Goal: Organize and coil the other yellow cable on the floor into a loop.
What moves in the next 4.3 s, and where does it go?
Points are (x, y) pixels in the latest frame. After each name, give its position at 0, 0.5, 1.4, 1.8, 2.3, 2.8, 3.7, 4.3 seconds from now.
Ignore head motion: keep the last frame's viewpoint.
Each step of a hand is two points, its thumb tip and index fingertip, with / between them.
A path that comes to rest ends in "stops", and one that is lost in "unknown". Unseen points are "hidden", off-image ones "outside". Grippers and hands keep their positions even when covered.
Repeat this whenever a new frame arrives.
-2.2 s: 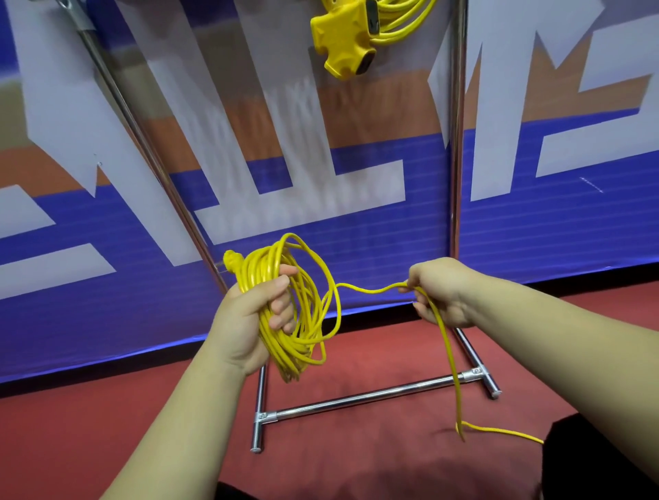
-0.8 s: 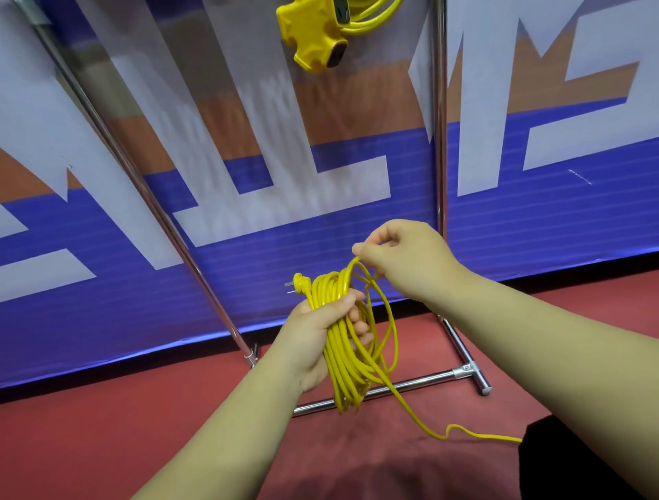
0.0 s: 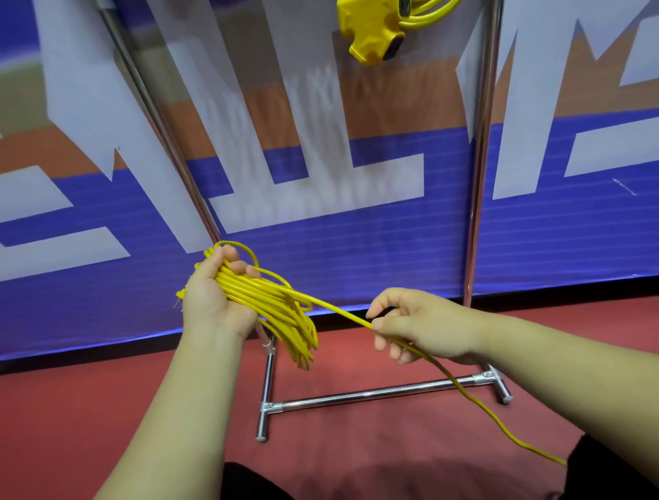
yellow extension cable: (263, 301) (249, 310) (348, 319) (341, 301) (250, 290) (237, 300) (353, 333) (381, 334)
left hand: (228, 245)/(233, 247) (250, 259)/(244, 267) (367, 297)/(369, 312) (357, 274)/(346, 293) (231, 245)/(231, 249) (231, 248)/(236, 247) (358, 316)/(364, 312) (400, 316)/(408, 310)
right hand: (373, 323)/(371, 321) (390, 300)/(390, 305) (382, 280)/(382, 282) (397, 278)/(394, 277) (409, 302)/(406, 307) (412, 285)/(410, 293) (422, 274)/(421, 277) (399, 259)/(415, 261)

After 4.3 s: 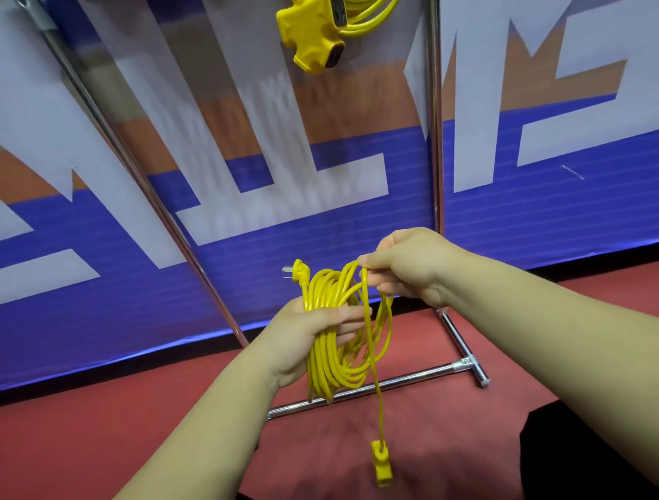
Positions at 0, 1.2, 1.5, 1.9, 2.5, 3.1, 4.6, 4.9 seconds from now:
yellow extension cable: (343, 332) (337, 380) (332, 358) (279, 285) (206, 301) (252, 329) (291, 341) (298, 357)
left hand: (358, 313)/(366, 306) (343, 357)/(339, 364) (331, 337)/(329, 337) (249, 247)/(254, 251) (157, 258)/(162, 262) (269, 295)/(267, 304) (293, 310)/(285, 310) (305, 323)/(295, 321)
right hand: (357, 258)/(372, 259) (353, 362)/(317, 263) (350, 340)/(334, 243) (339, 340)/(361, 281) (345, 354)/(343, 341) (346, 302)/(351, 306) (384, 360)/(378, 360) (392, 364)/(387, 356)

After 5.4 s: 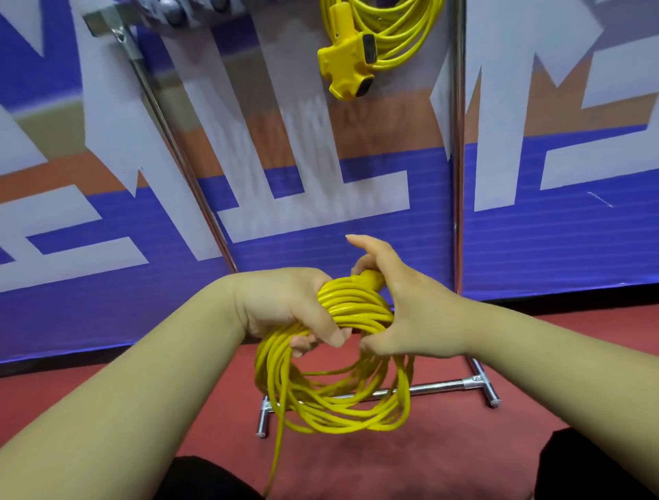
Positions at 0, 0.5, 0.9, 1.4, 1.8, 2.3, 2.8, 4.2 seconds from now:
yellow extension cable: (336, 359) (358, 335) (366, 337) (367, 318) (338, 326) (350, 340) (351, 309) (330, 301)
left hand: (341, 344)/(342, 338) (340, 303)/(344, 238) (344, 277)/(330, 237) (330, 309)/(323, 238) (307, 279)/(316, 237) (325, 298)/(325, 242) (318, 282)/(306, 216) (299, 276)/(292, 204)
right hand: (362, 347)/(347, 236) (370, 307)/(363, 237) (373, 292)/(365, 237) (372, 250)/(376, 222) (380, 293)/(385, 249) (349, 282)/(370, 250) (380, 259)/(400, 235) (375, 260)/(367, 224)

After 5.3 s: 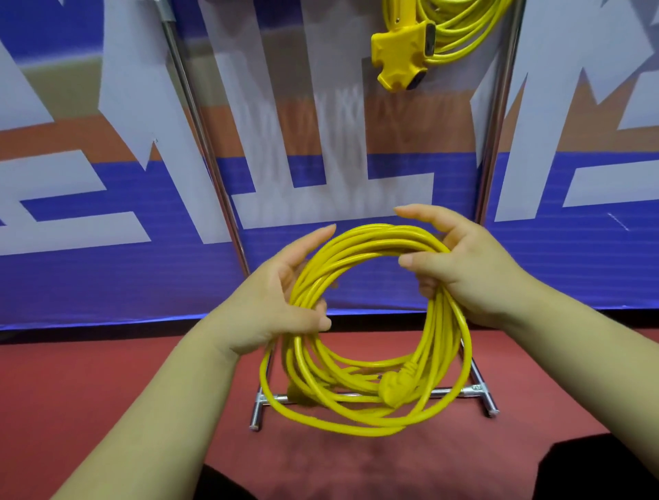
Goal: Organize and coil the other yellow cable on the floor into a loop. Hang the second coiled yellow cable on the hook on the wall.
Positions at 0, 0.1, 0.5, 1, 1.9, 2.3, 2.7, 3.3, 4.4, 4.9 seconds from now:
yellow extension cable: (371, 328) (374, 313) (342, 281) (221, 91) outside outside outside (231, 22) (225, 25) (231, 25)
left hand: (328, 325)/(340, 237) (327, 317)/(330, 240) (284, 244)/(282, 173) (141, 48)/outside outside outside outside outside outside outside
right hand: (400, 258)/(393, 209) (407, 248)/(404, 204) (394, 243)/(385, 194) (297, 11)/outside outside outside outside outside outside outside

